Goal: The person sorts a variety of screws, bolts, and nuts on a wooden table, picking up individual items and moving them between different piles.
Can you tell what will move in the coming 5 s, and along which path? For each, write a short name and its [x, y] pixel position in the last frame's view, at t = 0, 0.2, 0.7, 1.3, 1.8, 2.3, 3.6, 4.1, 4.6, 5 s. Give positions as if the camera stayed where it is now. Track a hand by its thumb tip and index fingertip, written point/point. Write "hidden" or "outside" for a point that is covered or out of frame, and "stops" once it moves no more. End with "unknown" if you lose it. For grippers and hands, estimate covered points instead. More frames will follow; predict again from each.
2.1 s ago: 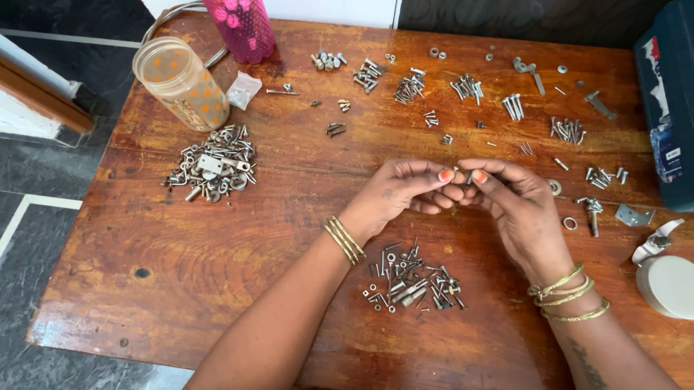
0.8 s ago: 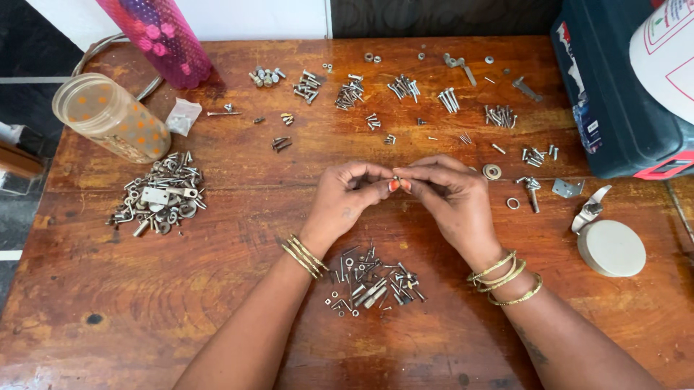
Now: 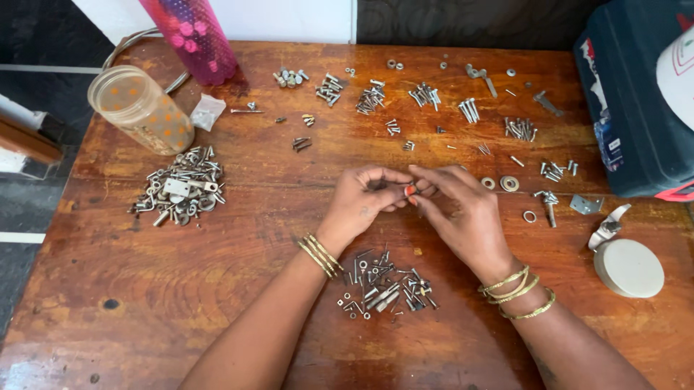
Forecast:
small dark screw: [413, 183] [412, 182] [412, 185] [411, 185] [411, 187] [415, 188] [522, 131] hidden hidden hidden
left hand: [401, 189]/[408, 180] [403, 188]/[409, 181] [405, 189]/[411, 180] [404, 190]/[412, 180] [401, 192]/[412, 179] [402, 191]/[413, 179] [401, 208]/[411, 189] [404, 208]/[415, 191] [405, 209]/[415, 198] [404, 216]/[417, 205]
right hand: [417, 198]/[413, 166] [419, 196]/[415, 166] [419, 198]/[414, 167] [415, 195]/[415, 182] [417, 195]/[415, 185] [417, 200]/[420, 193] [525, 130]/[530, 124] [451, 170]/[454, 159] [417, 264]/[407, 254] [415, 268]/[412, 264]

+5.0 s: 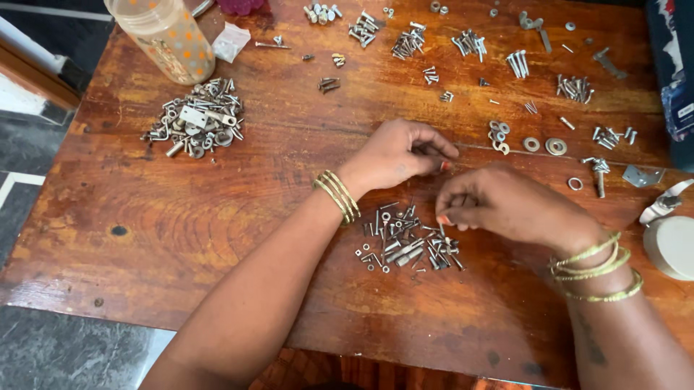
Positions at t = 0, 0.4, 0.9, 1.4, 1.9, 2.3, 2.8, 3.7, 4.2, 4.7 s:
short silver bolt: [441, 229] [432, 221] [435, 212] [457, 163] [453, 125] [456, 136] [618, 68] hidden hidden hidden
left hand: [437, 166]/[453, 155] [429, 164]/[448, 156] [432, 160]/[445, 157] [440, 160]/[447, 158] [440, 131]/[450, 129] [443, 141]/[451, 144] [446, 206]/[444, 192] [429, 225]/[433, 208] [431, 216]/[437, 204] [416, 222]/[422, 204]
right hand: [445, 221]/[441, 218] [447, 222]/[426, 207] [443, 216]/[437, 208] [471, 163]/[468, 151] [479, 137]/[467, 123] [469, 137]/[458, 130] [618, 83]/[624, 66] [605, 93]/[602, 96] [526, 128]/[527, 119] [433, 241]/[433, 226]

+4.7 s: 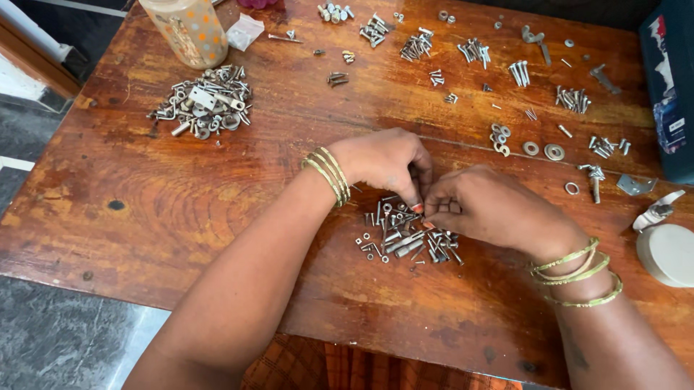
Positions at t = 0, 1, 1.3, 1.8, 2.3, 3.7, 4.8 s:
brass-toned screw: hidden [465, 129] [465, 129] [463, 111] [459, 119] stops
left hand: [413, 208]/[420, 192] [452, 139]/[465, 113] [455, 131]/[463, 119] [453, 123]/[467, 104] [452, 128]/[470, 108] [443, 127]/[461, 109] [453, 129]/[463, 114]
right hand: [430, 225]/[430, 212] [474, 136]/[475, 121] [474, 137]/[471, 128] [428, 224]/[420, 212] [412, 230]/[404, 209] [480, 138]/[473, 126] [479, 122]/[492, 92]

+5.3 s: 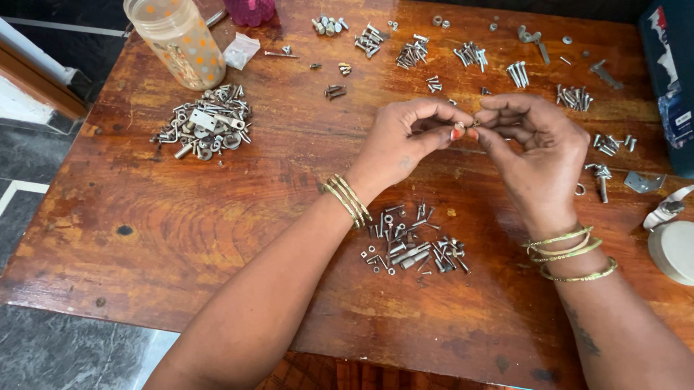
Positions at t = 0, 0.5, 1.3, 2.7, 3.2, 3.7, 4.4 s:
brass-toned screw: [460, 126] [452, 124] [450, 123] [445, 124] [439, 117] [437, 120] [427, 104]
tarnished flat-head screw: [475, 122] [471, 120] [471, 122] [470, 121] [513, 40] [493, 57] hidden
left hand: [453, 134]/[467, 119] [451, 132]/[463, 118] [445, 131]/[455, 116] [439, 126]/[449, 113] [432, 124]/[441, 110] [428, 128]/[438, 116] [422, 109]/[427, 104]
right hand: [478, 126]/[490, 99] [474, 126]/[484, 115] [470, 124]/[475, 112] [479, 129]/[477, 110] [521, 40]/[524, 32] [503, 55]/[502, 49] [435, 112]/[433, 91]

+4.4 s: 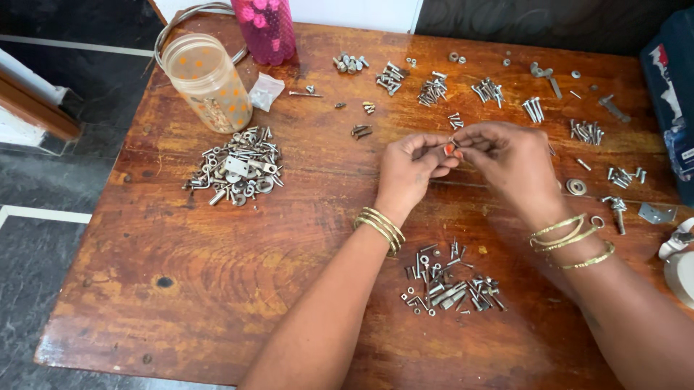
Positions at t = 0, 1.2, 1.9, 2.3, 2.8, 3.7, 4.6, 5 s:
thin dark screw: hidden hidden [471, 244] [471, 244] [491, 220] hidden [499, 196] [494, 200]
left hand: [447, 147]/[450, 142] [458, 170]/[463, 160] [462, 204]/[470, 195] [464, 211]/[462, 206] [476, 200]/[474, 202] [475, 211]/[479, 205] [476, 206]/[478, 198] [475, 203]/[481, 194]
right hand: [463, 152]/[460, 133] [480, 136]/[476, 128] [482, 240]/[468, 228] [484, 246]/[471, 232] [496, 216]/[494, 205] [486, 262]/[492, 252] [512, 193]/[500, 185] [504, 205]/[495, 189]

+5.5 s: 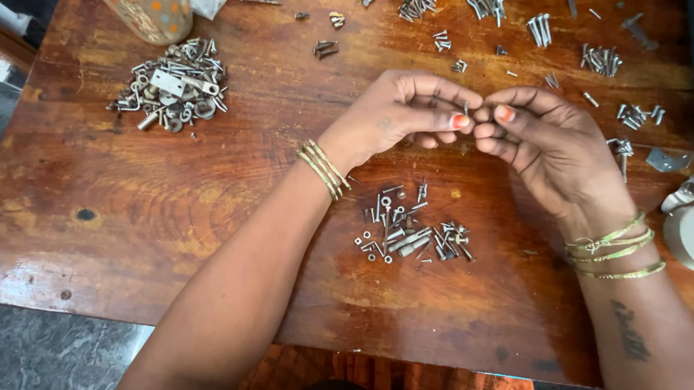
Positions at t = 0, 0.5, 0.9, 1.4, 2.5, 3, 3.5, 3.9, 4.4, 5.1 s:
thin dark screw: [491, 113] [492, 110] [493, 108] [496, 109] [689, 60] [675, 58] hidden hidden hidden hidden
small gray flat-head screw: [465, 109] [463, 104] [466, 110] [473, 114] [477, 120] [483, 124] [488, 122] [487, 125] stops
left hand: [458, 120]/[475, 103] [457, 106]/[472, 98] [458, 112]/[475, 99] [464, 114]/[477, 103] [467, 116]/[484, 105] [473, 122]/[490, 111] [475, 122]/[488, 118] [476, 126]/[488, 120] [474, 129]/[489, 121] [469, 131]/[480, 122]
right hand: [508, 110]/[493, 98] [513, 110]/[493, 93] [503, 115]/[495, 93] [500, 116]/[500, 98] outside outside/[681, 43] [667, 98]/[662, 88] [646, 114]/[648, 99] [654, 87]/[660, 78] [496, 141]/[500, 115]

